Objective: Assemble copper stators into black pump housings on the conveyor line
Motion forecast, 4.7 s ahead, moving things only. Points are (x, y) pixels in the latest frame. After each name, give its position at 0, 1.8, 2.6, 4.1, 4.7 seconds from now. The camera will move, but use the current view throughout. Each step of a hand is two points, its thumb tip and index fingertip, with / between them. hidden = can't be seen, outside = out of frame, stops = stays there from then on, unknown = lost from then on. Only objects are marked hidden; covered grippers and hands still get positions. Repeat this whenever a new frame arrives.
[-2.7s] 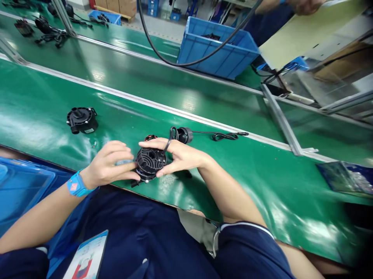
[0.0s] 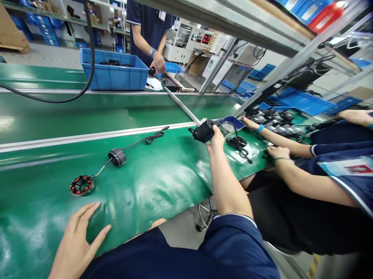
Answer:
black pump housing: hidden hidden outside (51, 223) (46, 226)
copper stator with black cap and cable: (82, 185) (82, 185) (96, 186) (72, 213) (71, 214)
left hand: (104, 227)/(96, 205) outside (22, 217)/outside (91, 226)/(37, 210) (89, 228)/(36, 208)

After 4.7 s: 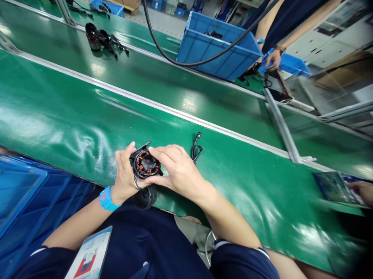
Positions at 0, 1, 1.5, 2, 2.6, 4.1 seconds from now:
black pump housing: (143, 163) (143, 146) (120, 138) (145, 161) (143, 167) (144, 158)
copper stator with black cap and cable: (148, 164) (147, 147) (120, 138) (148, 164) (146, 150) (147, 162)
left hand: (157, 183)/(133, 144) (158, 159)/(141, 129) (133, 139)/(120, 143) (154, 170)/(142, 166) (145, 175)/(140, 168) (152, 170)/(161, 141)
right hand: (142, 186)/(149, 153) (141, 172)/(146, 143) (150, 188)/(139, 159) (163, 146)/(185, 121) (151, 162)/(140, 132) (164, 160)/(169, 142)

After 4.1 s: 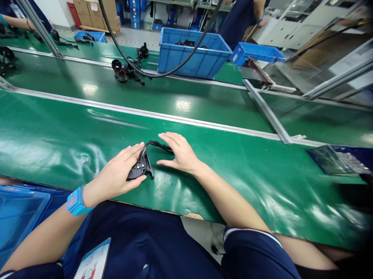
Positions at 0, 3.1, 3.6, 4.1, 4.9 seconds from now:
black pump housing: (140, 166) (296, 150) stops
copper stator with black cap and cable: (121, 74) (121, 74) (144, 62) (132, 71) (96, 135)
copper stator with black cap and cable: (128, 71) (128, 71) (147, 60) (131, 65) (82, 120)
left hand: (144, 175)/(147, 147) (128, 182)/(126, 165) unknown
right hand: (156, 163)/(158, 146) (169, 97)/(169, 91) (154, 79)/(158, 79) (158, 89)/(160, 87) (152, 127)/(144, 124)

